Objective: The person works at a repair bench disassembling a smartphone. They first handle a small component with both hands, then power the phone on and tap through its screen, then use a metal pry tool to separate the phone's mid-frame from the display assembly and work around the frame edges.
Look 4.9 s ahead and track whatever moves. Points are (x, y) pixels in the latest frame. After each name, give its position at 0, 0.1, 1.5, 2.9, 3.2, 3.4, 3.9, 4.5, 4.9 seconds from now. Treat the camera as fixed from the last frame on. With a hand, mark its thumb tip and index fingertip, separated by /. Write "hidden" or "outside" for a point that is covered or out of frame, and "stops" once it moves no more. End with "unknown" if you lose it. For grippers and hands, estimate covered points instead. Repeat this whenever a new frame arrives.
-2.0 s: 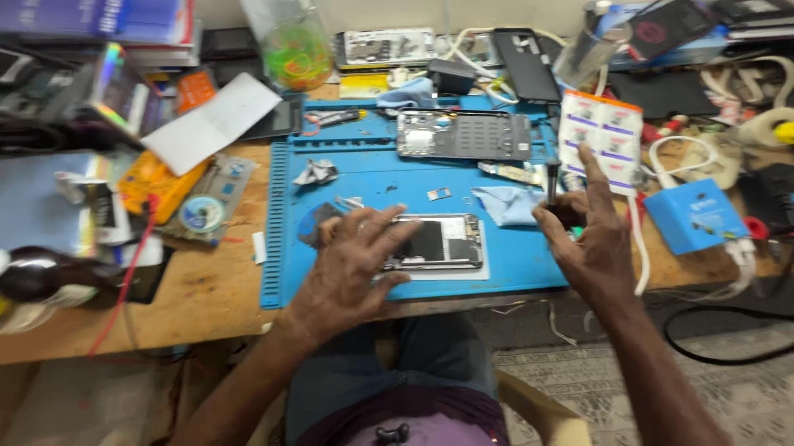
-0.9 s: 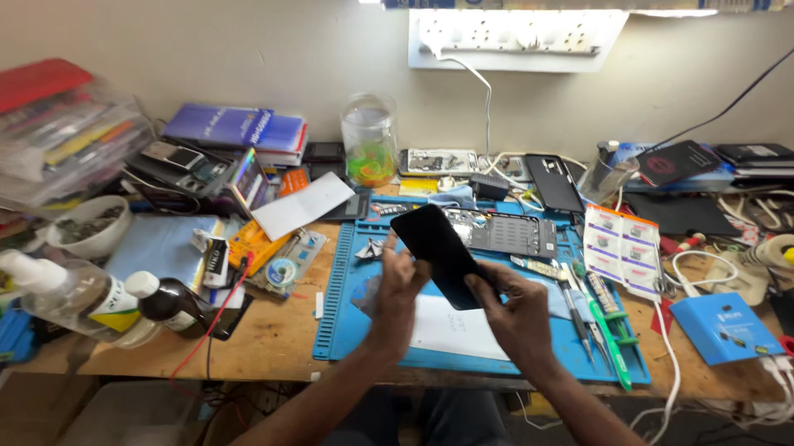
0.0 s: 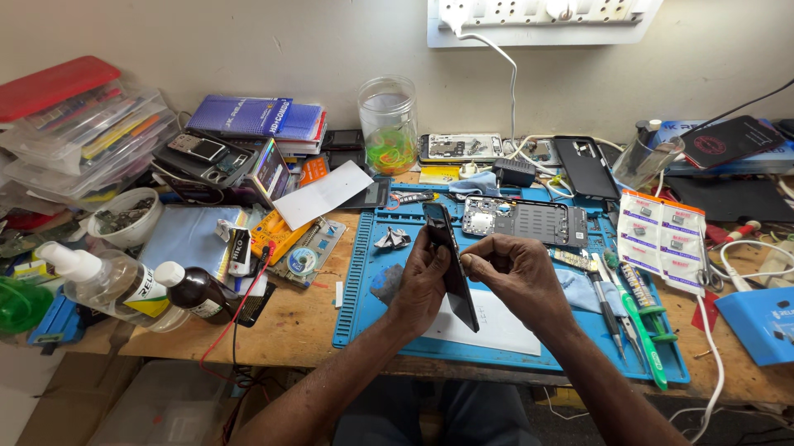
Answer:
smartphone with exposed back: (452, 266) (451, 267) (455, 266) (461, 241) (458, 238) (460, 241) (437, 231) stops
left hand: (444, 249)/(448, 232) (444, 250)/(449, 234) (451, 252)/(453, 230) (414, 213)/(470, 214) (415, 207)/(483, 220) (416, 210)/(484, 224) (388, 203)/(456, 205) stops
right hand: (465, 263)/(460, 259) (466, 265)/(463, 260) (475, 266)/(469, 261) (491, 268)/(475, 261) (491, 295)/(495, 259) (473, 316)/(468, 268) (455, 290)/(452, 239) (470, 293)/(458, 242) (467, 275)/(460, 222)

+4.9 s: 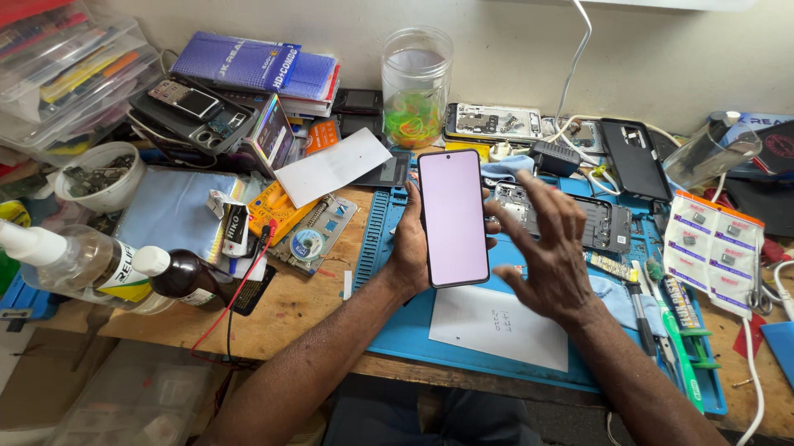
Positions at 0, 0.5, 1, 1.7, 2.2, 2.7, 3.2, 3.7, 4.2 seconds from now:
smartphone with exposed back: (453, 219) (449, 217) (455, 222) (453, 220) (440, 209) stops
left hand: (404, 182)/(478, 187) (401, 182)/(472, 184) (408, 187)/(477, 189) (407, 185)/(476, 190) (386, 177)/(463, 177) (391, 178)/(466, 178) (395, 179)/(470, 182) (391, 177)/(467, 179) (389, 179)/(465, 178)
right hand: (489, 272)/(485, 211) (468, 288)/(462, 234) (459, 287)/(458, 228) (477, 288)/(476, 224) (480, 296)/(467, 248) (489, 277)/(483, 228) (486, 274)/(482, 236) (468, 306)/(468, 272) (457, 331)/(448, 282)

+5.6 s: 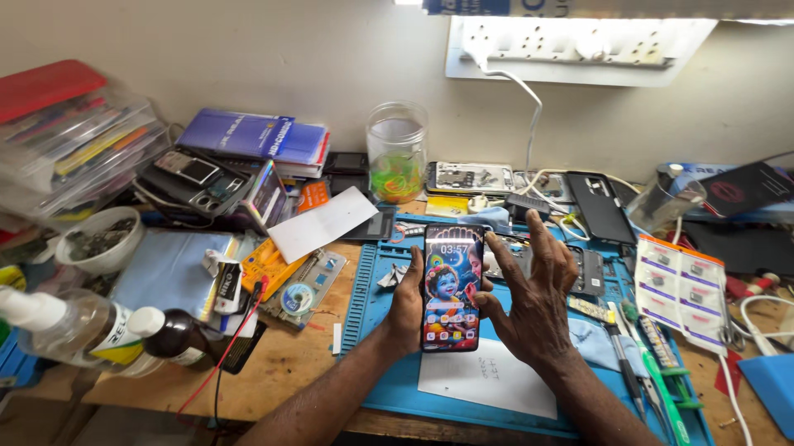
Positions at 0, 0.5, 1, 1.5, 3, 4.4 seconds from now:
smartphone with exposed back: (450, 287) (451, 288) (451, 287) (433, 268) (425, 258) (441, 269)
left hand: (409, 244)/(479, 260) (410, 246)/(475, 263) (409, 245)/(479, 263) (387, 229)/(460, 239) (376, 226)/(446, 226) (393, 233)/(463, 237)
right hand: (469, 298)/(489, 239) (474, 316)/(470, 278) (474, 301)/(484, 248) (466, 333)/(469, 294) (462, 329)/(465, 278) (453, 333)/(455, 279)

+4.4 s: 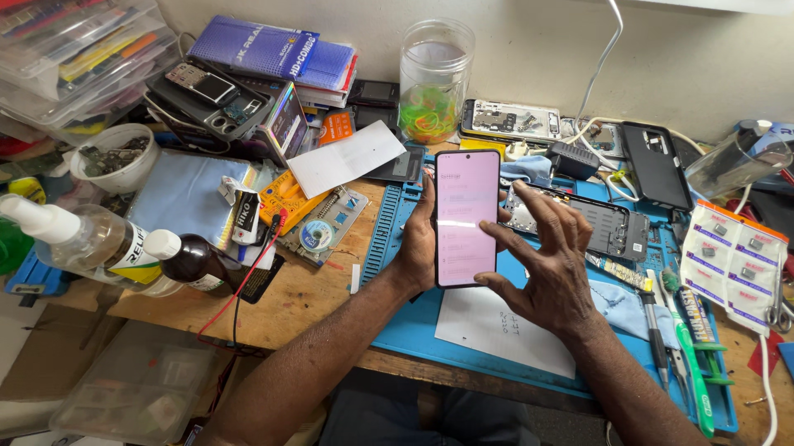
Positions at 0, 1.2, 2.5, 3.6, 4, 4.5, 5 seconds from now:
smartphone with exposed back: (466, 219) (461, 214) (467, 223) (455, 211) (453, 208) (459, 216) (453, 210)
left hand: (419, 176)/(494, 187) (416, 174)/(487, 185) (421, 184)/(485, 192) (406, 171)/(483, 177) (401, 170)/(479, 177) (412, 174)/(485, 182) (402, 170)/(481, 179)
right hand: (472, 285)/(481, 231) (477, 301)/(485, 242) (450, 302)/(454, 240) (461, 296)/(467, 246) (477, 285)/(488, 240) (468, 289)/(477, 230) (503, 254)/(513, 215)

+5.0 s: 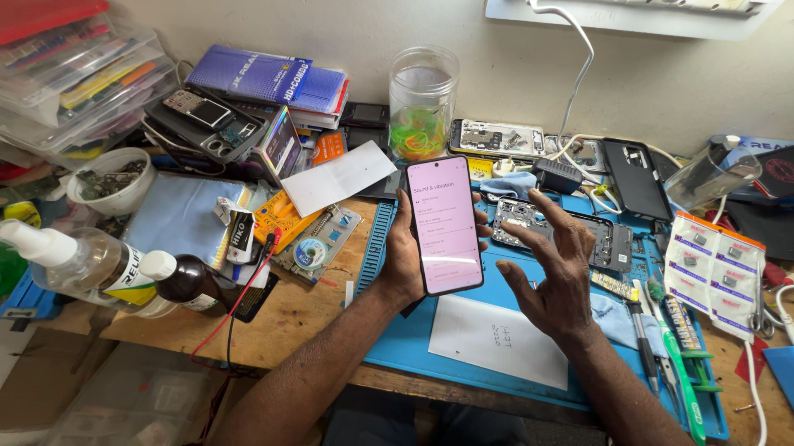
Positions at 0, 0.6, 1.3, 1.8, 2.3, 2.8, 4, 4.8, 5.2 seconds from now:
smartphone with exposed back: (444, 225) (442, 225) (437, 219) (430, 216) (503, 213) (509, 314) (505, 342) stops
left hand: (393, 188)/(470, 195) (394, 189)/(470, 192) (385, 185)/(463, 187) (370, 186)/(452, 181) (404, 197)/(413, 159) (432, 278)/(455, 269) (431, 361)/(437, 293) (424, 331)/(428, 279) (472, 266)/(464, 209)
right hand: (494, 268)/(503, 229) (452, 305)/(448, 263) (505, 251)/(503, 229) (483, 271)/(468, 258) (570, 274)/(554, 253) (573, 356)/(566, 330) (521, 382)/(528, 315) (567, 209)/(557, 189) (610, 220)/(607, 213)

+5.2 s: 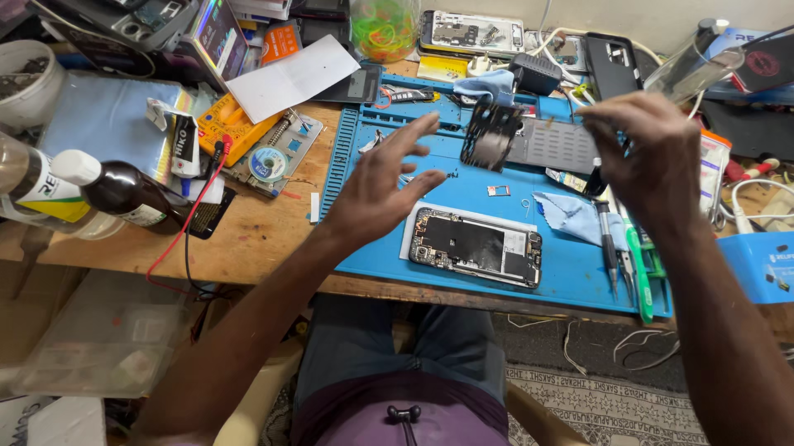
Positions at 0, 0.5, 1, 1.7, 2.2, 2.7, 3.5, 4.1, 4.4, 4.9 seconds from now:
black phone mid-frame: (540, 139) (502, 196) (508, 202) (490, 229) (483, 227) (484, 223) (478, 218) stops
left hand: (444, 176)/(435, 114) (447, 183)/(457, 168) (451, 199)/(458, 179) (423, 243)/(439, 222) (427, 281)/(441, 261) (436, 282)/(455, 257) (434, 282)/(457, 257) (439, 282)/(460, 257) (439, 282)/(458, 258) (435, 277)/(451, 259)
right hand: (585, 124)/(583, 115) (511, 201)/(513, 183) (491, 219)/(498, 217) (488, 280)/(471, 252) (494, 279)/(472, 251) (501, 280)/(476, 249) (500, 278)/(476, 251) (504, 277)/(475, 251) (491, 278)/(472, 251) (505, 286)/(477, 254)

